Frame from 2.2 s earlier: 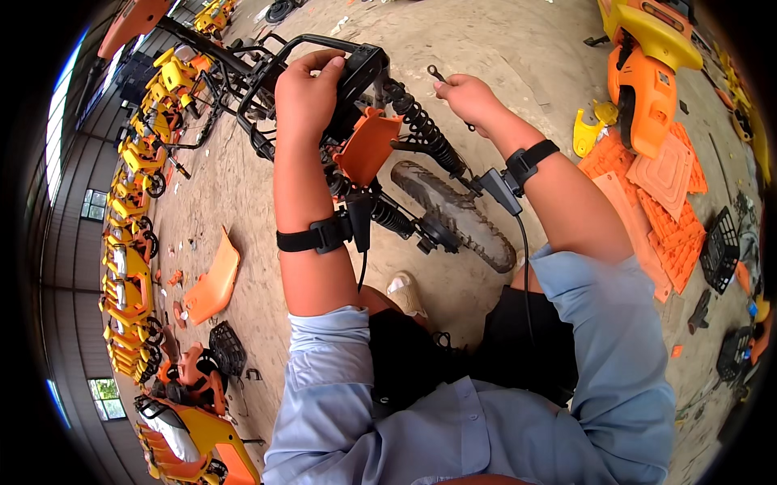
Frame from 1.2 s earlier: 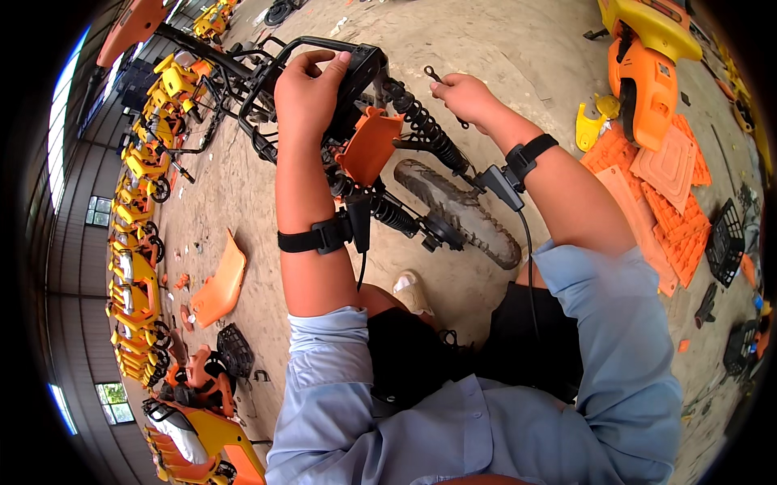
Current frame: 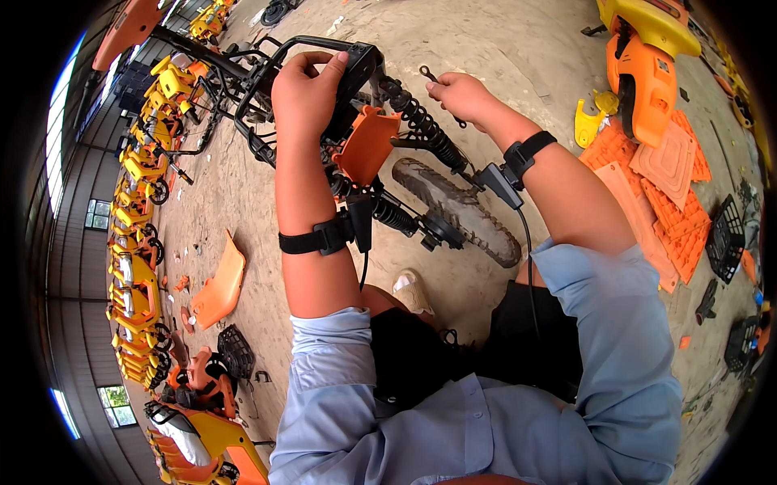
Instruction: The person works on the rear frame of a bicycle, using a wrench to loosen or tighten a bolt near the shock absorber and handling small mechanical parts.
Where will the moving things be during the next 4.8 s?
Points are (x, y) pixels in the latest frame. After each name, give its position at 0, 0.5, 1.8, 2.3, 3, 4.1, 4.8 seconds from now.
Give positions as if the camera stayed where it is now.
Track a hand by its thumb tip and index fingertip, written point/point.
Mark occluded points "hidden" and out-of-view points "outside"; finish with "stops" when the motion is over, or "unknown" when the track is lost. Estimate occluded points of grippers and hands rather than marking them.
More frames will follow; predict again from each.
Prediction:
right hand: (425, 85)/(431, 92) (424, 86)/(428, 94) (424, 87)/(431, 99) (426, 87)/(433, 99) (424, 89)/(432, 99) (426, 89)/(434, 100) (430, 103)/(438, 105)

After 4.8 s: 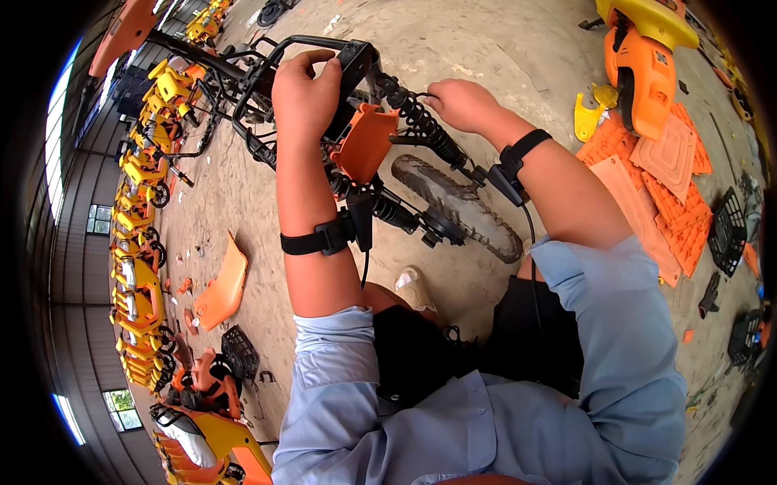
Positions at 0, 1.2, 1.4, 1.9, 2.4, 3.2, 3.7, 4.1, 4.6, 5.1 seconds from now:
small dark metal wrench: (427, 95) (426, 101) (433, 100) (384, 27) (353, 43) (360, 43) (310, 31) (350, 44) stops
left hand: (338, 58)/(322, 57) (341, 61)/(327, 57) (340, 60)/(329, 57) (298, 67)/(301, 55) (258, 142)/(257, 132) (274, 132)/(274, 122) stops
right hand: (428, 100)/(437, 102) (428, 106)/(437, 109) (430, 104)/(440, 107) (397, 38)/(390, 32) (374, 36)/(346, 43) (384, 40)/(349, 43) (348, 33)/(323, 30) (374, 30)/(346, 42) (376, 32)/(343, 43) (337, 51)/(317, 45)

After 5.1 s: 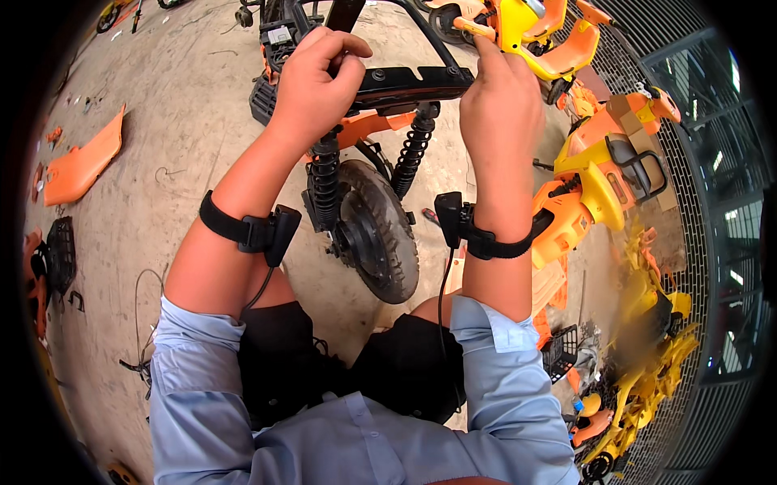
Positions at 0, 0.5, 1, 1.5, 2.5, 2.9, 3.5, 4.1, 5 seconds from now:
right hand: (482, 76)/(476, 56) (490, 83)/(468, 65) (471, 93)/(471, 74) (490, 87)/(470, 67) (490, 93)/(473, 71) (486, 89)/(465, 68) (474, 93)/(471, 65) (487, 87)/(464, 69) (492, 81)/(474, 57)

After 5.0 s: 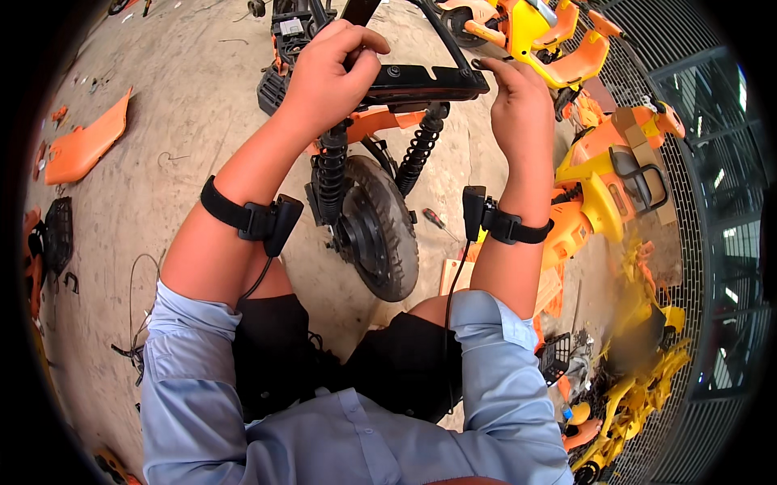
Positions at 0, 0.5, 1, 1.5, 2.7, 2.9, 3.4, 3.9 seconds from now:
right hand: (502, 84)/(486, 60) (494, 86)/(473, 67) (476, 95)/(472, 82) (496, 88)/(476, 70) (494, 88)/(474, 69) (492, 90)/(473, 71) (499, 86)/(486, 57) (490, 92)/(471, 70)

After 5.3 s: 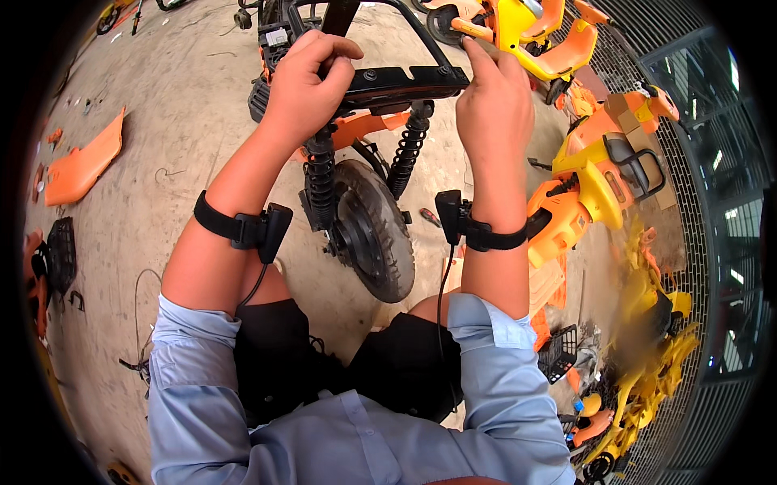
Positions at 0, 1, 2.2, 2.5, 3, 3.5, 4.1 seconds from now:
small dark metal wrench: (465, 45) hidden (477, 46) (471, 52) (461, 62) (453, 72) hidden
right hand: (476, 81)/(465, 51) (452, 85)/(452, 60) (485, 80)/(470, 50) (476, 89)/(451, 68) (461, 83)/(459, 57) (477, 85)/(453, 66) (463, 86)/(463, 59)

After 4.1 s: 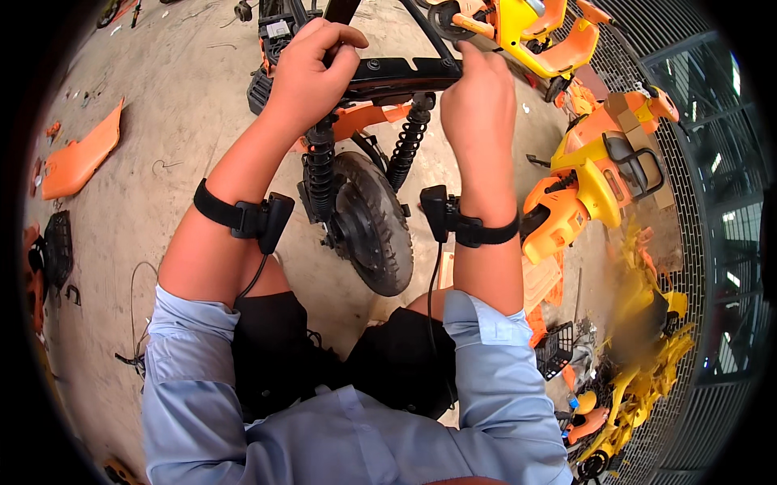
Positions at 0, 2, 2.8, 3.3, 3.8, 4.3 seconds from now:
small dark metal wrench: hidden hidden hidden (475, 57) (470, 91) (465, 121)
right hand: (466, 79)/(466, 53) (472, 75)/(450, 61) (458, 82)/(451, 72) (488, 72)/(475, 51) (457, 75)/(444, 59) (431, 84)/(433, 74)

